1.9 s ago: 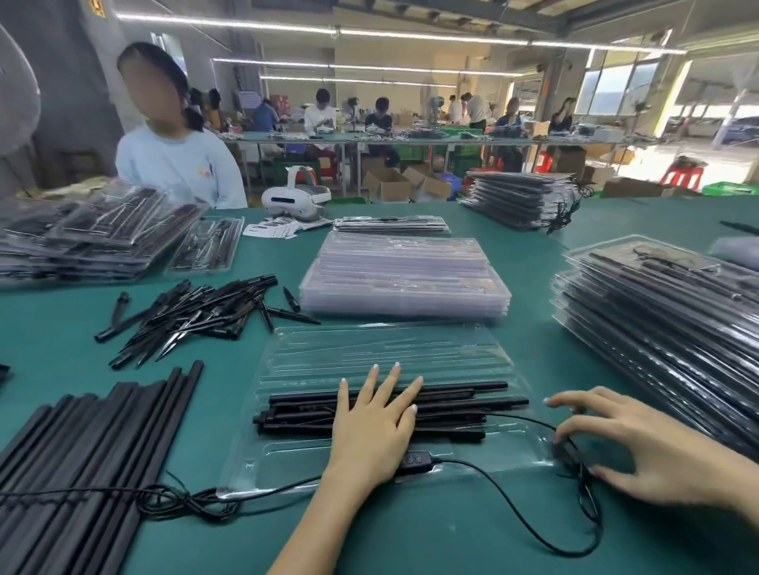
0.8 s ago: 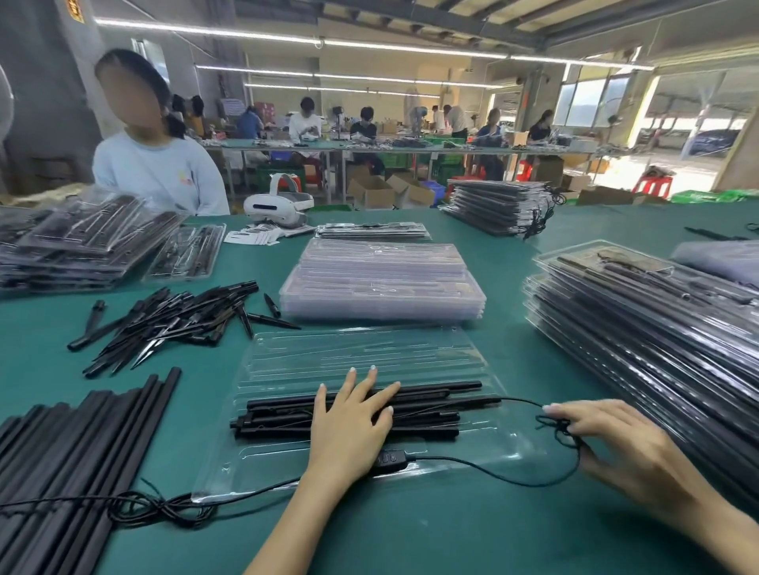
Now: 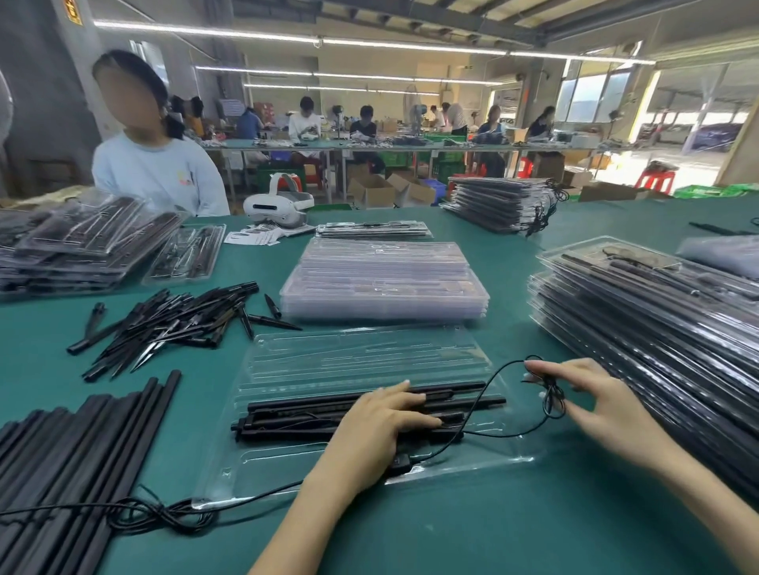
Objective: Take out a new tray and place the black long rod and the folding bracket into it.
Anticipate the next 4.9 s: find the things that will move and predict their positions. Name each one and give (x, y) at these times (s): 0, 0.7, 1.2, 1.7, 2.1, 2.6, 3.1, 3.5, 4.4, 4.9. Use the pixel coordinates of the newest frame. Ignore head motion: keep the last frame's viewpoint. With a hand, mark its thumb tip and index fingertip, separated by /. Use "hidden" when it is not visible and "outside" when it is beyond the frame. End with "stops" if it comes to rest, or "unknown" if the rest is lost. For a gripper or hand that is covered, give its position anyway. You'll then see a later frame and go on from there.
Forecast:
black cable with inline controller: (400, 465) (398, 464) (444, 450) (439, 453) (442, 447) (444, 441) (446, 441) (447, 437) (483, 417) (460, 444)
left hand: (391, 419)/(446, 407) (389, 414)/(439, 407) (446, 451)/(443, 404) (434, 438)/(445, 401) (435, 437)/(446, 402) (434, 437)/(446, 402) (437, 443)/(446, 401) (442, 437)/(448, 403) (441, 425)/(475, 402) (460, 426)/(477, 406)
right hand: (553, 402)/(526, 362) (534, 353)/(511, 329) (571, 384)/(521, 353) (547, 388)/(541, 380) (522, 368)/(524, 351) (520, 418)/(489, 390) (517, 362)/(531, 385) (524, 383)/(538, 381) (515, 421)/(534, 428) (464, 428)/(478, 433)

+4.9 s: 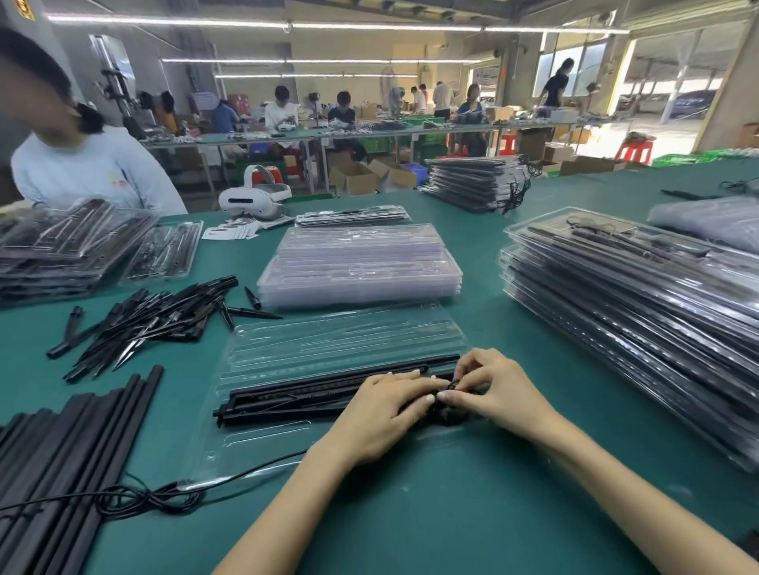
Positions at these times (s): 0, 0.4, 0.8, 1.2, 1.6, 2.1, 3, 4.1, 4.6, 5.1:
black cable with inline controller: (436, 413) (437, 414) (429, 416) (437, 419) (436, 416) (357, 437) stops
left hand: (433, 395)/(449, 376) (435, 407)/(451, 378) (427, 399)/(443, 365) (435, 401)/(451, 377) (445, 421)/(449, 376) (453, 476)/(460, 429) (452, 471)/(461, 433) (429, 428)/(454, 395) (431, 428)/(456, 394) (417, 430)/(453, 394)
right hand: (437, 397)/(451, 400) (440, 397)/(460, 401) (444, 398)/(448, 409) (459, 440)/(456, 413) (457, 433)/(453, 414) (473, 437)/(454, 393) (479, 384)/(476, 407) (486, 355)/(467, 369) (450, 361)/(454, 327) (457, 329)/(460, 312)

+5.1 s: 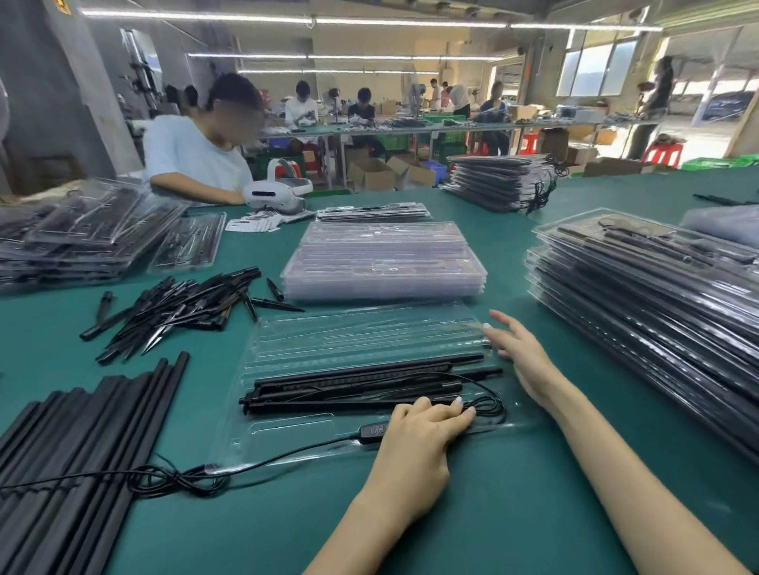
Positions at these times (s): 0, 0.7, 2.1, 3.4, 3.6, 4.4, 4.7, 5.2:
clear plastic clamshell tray: (366, 381) (369, 378) (388, 376) (389, 402) (390, 402) (380, 408) (380, 406) (386, 406)
black cable with inline controller: (374, 433) (375, 432) (379, 439) (362, 439) (363, 439) (360, 441) (359, 442) (345, 448)
left hand: (439, 429)/(477, 394) (437, 431)/(473, 395) (447, 440)/(483, 410) (461, 423)/(435, 368) (452, 419)/(437, 374) (449, 420)/(444, 376) (450, 425)/(443, 372) (389, 426)/(411, 409)
right hand: (481, 329)/(484, 312) (486, 335)/(483, 312) (505, 345)/(510, 318) (506, 339)/(491, 358) (498, 340)/(490, 357) (447, 387)/(464, 392) (445, 382)/(419, 361) (448, 396)/(422, 364)

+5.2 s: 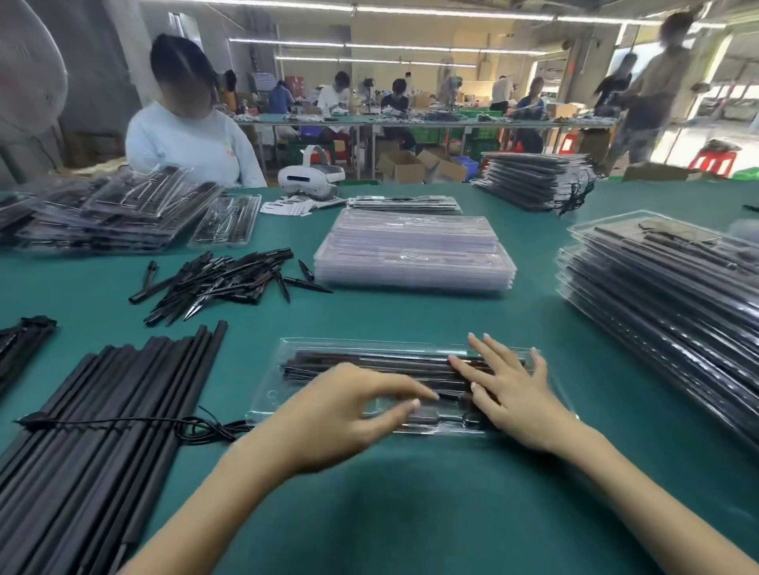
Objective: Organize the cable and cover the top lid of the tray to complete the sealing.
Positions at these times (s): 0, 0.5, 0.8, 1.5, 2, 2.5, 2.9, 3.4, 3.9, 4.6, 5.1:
left hand: (419, 400)/(440, 388) (381, 373)/(386, 336) (394, 383)/(416, 356) (481, 377)/(470, 338) (494, 389)/(470, 339) (491, 381)/(470, 335) stops
right hand: (471, 383)/(447, 351) (471, 383)/(450, 347) (471, 384)/(450, 345) (503, 371)/(490, 341) (558, 409)/(543, 414) (549, 398)/(546, 413) (541, 412)/(556, 426) (546, 422)/(556, 435) (548, 425)/(547, 432) (542, 414)/(552, 439) (547, 422)/(562, 430)

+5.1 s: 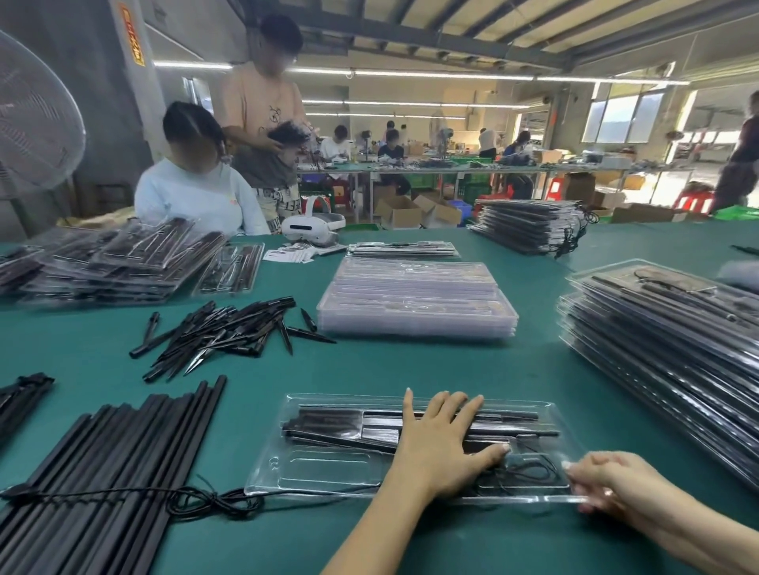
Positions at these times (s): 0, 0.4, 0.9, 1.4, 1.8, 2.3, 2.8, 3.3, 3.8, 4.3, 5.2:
clear plastic clamshell tray: (417, 446) (415, 448) (415, 448) (411, 448) (415, 453) (427, 458) stops
black cable with inline controller: (374, 486) (374, 486) (374, 486) (374, 486) (374, 486) (374, 486) (264, 499) (274, 486) (272, 481) (268, 485) (279, 471)
left hand: (502, 442)/(480, 393) (500, 442)/(479, 394) (500, 443)/(480, 394) (406, 383)/(405, 358) (345, 426)/(356, 391) (294, 410)/(309, 387) (219, 498)/(225, 490) (184, 500)/(223, 488) (163, 473)/(224, 441) (222, 481)/(236, 445) (238, 458)/(235, 464)
right hand: (563, 483)/(581, 494) (559, 477)/(575, 499) (562, 484)/(575, 500) (553, 482)/(567, 504) (550, 464)/(578, 483) (375, 532)/(368, 481) (381, 487)/(369, 471) (384, 473)/(369, 461) (383, 473)/(368, 462) (382, 475)/(369, 463) (384, 480)/(367, 468)

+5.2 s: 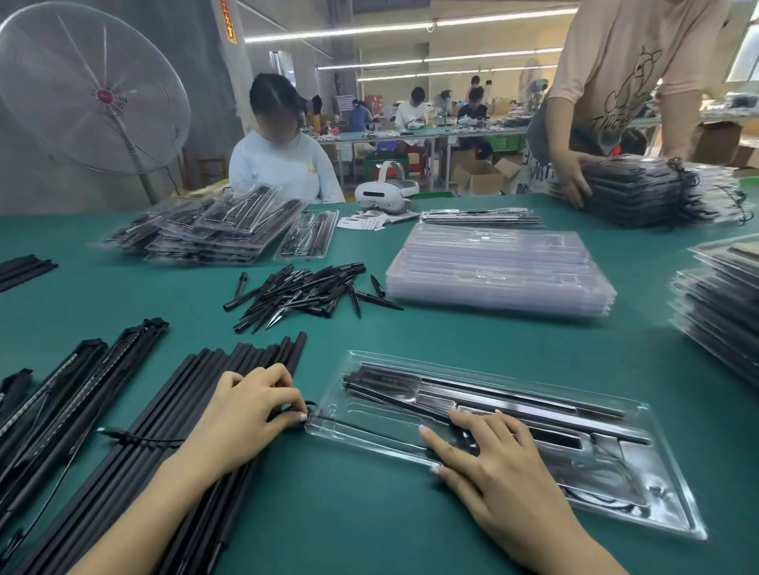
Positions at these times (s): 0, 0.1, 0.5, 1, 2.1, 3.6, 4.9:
clear plastic clamshell tray: (495, 434) (494, 434) (496, 433) (490, 430) (487, 427) (478, 427) (487, 417)
black cable with inline controller: (344, 424) (345, 428) (350, 433) (344, 442) (303, 491) (293, 501) (315, 497)
left hand: (309, 407)/(306, 412) (305, 403)/(303, 407) (303, 394)/(314, 391) (337, 418)/(328, 409) (332, 464)/(332, 431) (300, 458)/(327, 447) (332, 447)/(335, 456)
right hand: (446, 449)/(429, 435) (446, 452)/(429, 435) (441, 467)/(429, 439) (446, 467)/(427, 443) (479, 476)/(452, 430) (319, 457)/(341, 472) (350, 464)/(348, 462)

